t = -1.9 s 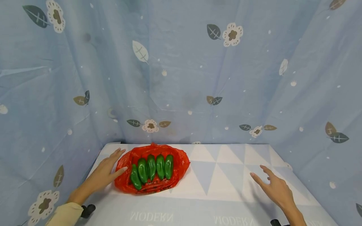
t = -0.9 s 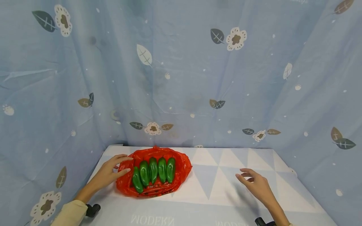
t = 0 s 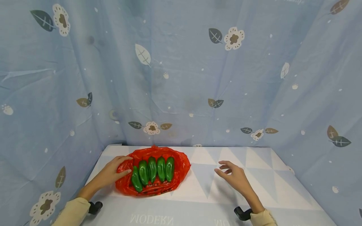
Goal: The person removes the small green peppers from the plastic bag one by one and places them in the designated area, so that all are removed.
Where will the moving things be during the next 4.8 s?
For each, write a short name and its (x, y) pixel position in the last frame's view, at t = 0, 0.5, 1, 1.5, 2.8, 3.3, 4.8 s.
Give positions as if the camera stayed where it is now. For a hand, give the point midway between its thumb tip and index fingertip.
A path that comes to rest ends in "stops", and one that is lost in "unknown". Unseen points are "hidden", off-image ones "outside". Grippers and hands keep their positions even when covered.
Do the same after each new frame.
right hand: (215, 166) (203, 164) (187, 163) (174, 165) (166, 165) stops

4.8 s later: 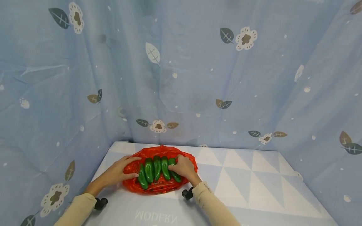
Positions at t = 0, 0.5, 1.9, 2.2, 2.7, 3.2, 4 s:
small green pepper: (174, 171) (173, 172) (177, 176) (178, 178) (184, 176) (191, 172) (207, 171)
right hand: (170, 166) (170, 164) (171, 165) (173, 167) (178, 164) (186, 161) (203, 159)

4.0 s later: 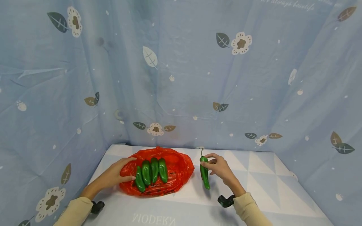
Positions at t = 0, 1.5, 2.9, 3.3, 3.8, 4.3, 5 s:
right hand: (201, 161) (209, 160) (206, 163) (206, 163) (205, 158) (197, 157) (183, 157)

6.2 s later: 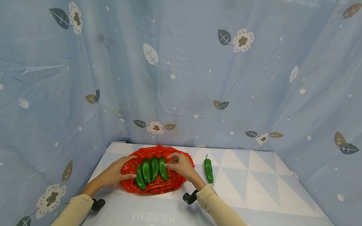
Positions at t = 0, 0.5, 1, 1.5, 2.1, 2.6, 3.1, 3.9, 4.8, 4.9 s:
small green pepper: (163, 169) (163, 169) (163, 169) (162, 170) (162, 171) (162, 172) (164, 173) (169, 176) (184, 172) (185, 171)
right hand: (164, 163) (161, 163) (160, 162) (159, 162) (159, 165) (160, 165) (162, 167) (165, 167) (179, 162) (181, 160)

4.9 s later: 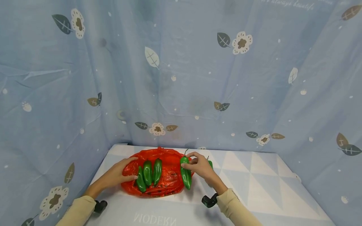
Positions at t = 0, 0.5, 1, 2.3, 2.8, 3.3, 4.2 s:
small green pepper: (186, 173) (195, 170) (207, 169) (224, 172) (221, 171) stops
right hand: (182, 162) (192, 159) (204, 159) (222, 163) (219, 163) stops

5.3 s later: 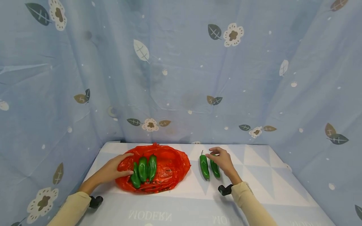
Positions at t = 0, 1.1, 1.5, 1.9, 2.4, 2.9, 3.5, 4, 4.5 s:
right hand: (206, 153) (183, 153) (175, 155) (167, 158) (159, 160) (155, 160) (151, 161) (150, 162) (148, 162)

